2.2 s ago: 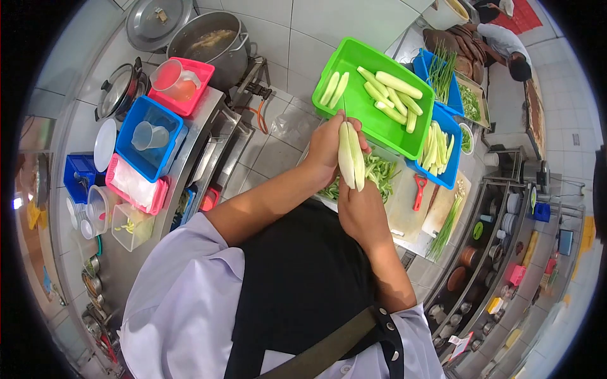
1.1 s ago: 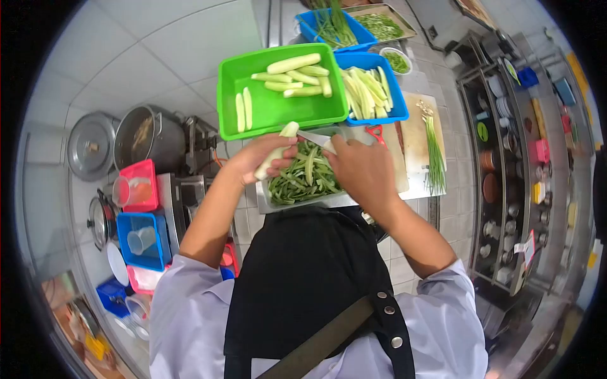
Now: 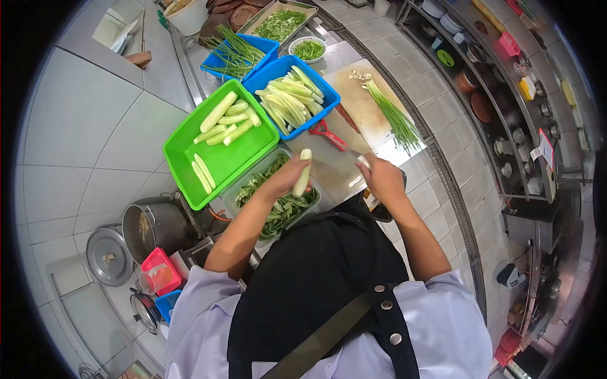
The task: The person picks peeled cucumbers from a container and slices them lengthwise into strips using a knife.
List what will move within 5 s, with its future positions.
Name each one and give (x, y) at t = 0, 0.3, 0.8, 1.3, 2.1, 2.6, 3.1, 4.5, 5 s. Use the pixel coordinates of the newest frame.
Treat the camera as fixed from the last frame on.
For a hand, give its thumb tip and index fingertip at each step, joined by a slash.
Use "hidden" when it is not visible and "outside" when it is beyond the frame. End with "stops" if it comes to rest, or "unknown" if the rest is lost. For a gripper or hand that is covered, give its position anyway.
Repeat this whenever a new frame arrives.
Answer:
white-handled knife: (358, 157) (370, 176) (368, 154) (301, 133) (286, 164) (291, 159) (293, 160) (306, 167) (297, 157)
peeled cucumber half: (302, 173) (326, 146) (320, 148) (262, 138) (241, 137) (258, 137) (264, 142) (280, 150) (290, 149)
peeled cucumber half: (305, 174) (302, 171) (293, 163) (278, 150) stops
left hand: (312, 159)/(314, 162) (330, 152)/(317, 142) (320, 131)/(323, 131) (239, 123)/(240, 118) (200, 134)/(213, 119) (215, 133)/(233, 117) (229, 136)/(253, 125) (237, 141)/(256, 129) (248, 139)/(268, 128)
right hand: (358, 167)/(367, 164) (368, 178)/(372, 177) (359, 157)/(363, 162) (302, 154)/(308, 156) (297, 183)/(302, 174) (295, 177)/(302, 170) (297, 175)/(302, 166) (304, 177)/(315, 176) (305, 177)/(313, 176)

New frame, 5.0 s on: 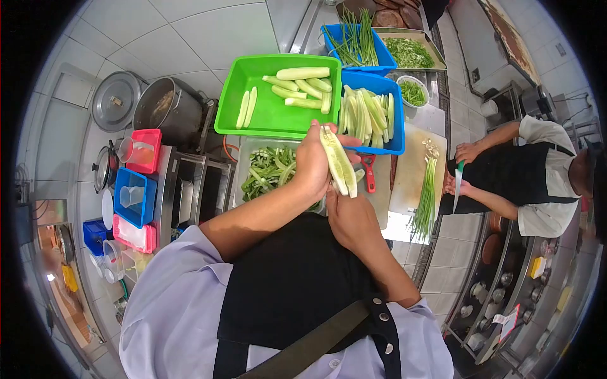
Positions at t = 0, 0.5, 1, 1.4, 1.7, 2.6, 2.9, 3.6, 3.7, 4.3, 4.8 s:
white-handled knife: (338, 172) (339, 159) (340, 146) (342, 182) (371, 192) (393, 210) (386, 198) (351, 182) stops
peeled cucumber half: (339, 162) (347, 171) (352, 184) (340, 161) (352, 133) hidden hidden hidden hidden hidden hidden
peeled cucumber half: (359, 175) (359, 175) (359, 175) (359, 175) (359, 175) (380, 181) (438, 176) (380, 136) (378, 134) (367, 129) (384, 142)
left hand: (315, 122)/(338, 129) (325, 130)/(348, 141) (334, 141)/(354, 155) (327, 128)/(336, 135) (353, 110)/(355, 111) (357, 186)/(354, 170) (375, 152)/(377, 152) (340, 94)/(353, 86) (340, 94)/(353, 87) (334, 92)/(344, 85) (343, 106)/(353, 100)
right hand: (329, 193)/(335, 197) (333, 192)/(336, 170) (337, 198)/(341, 184) (343, 202)/(352, 208) (366, 212)/(368, 222) (388, 220)/(384, 231) (380, 215)/(377, 225) (342, 207)/(350, 201) (342, 208)/(350, 202) (341, 205)/(351, 204) (340, 199)/(350, 197)

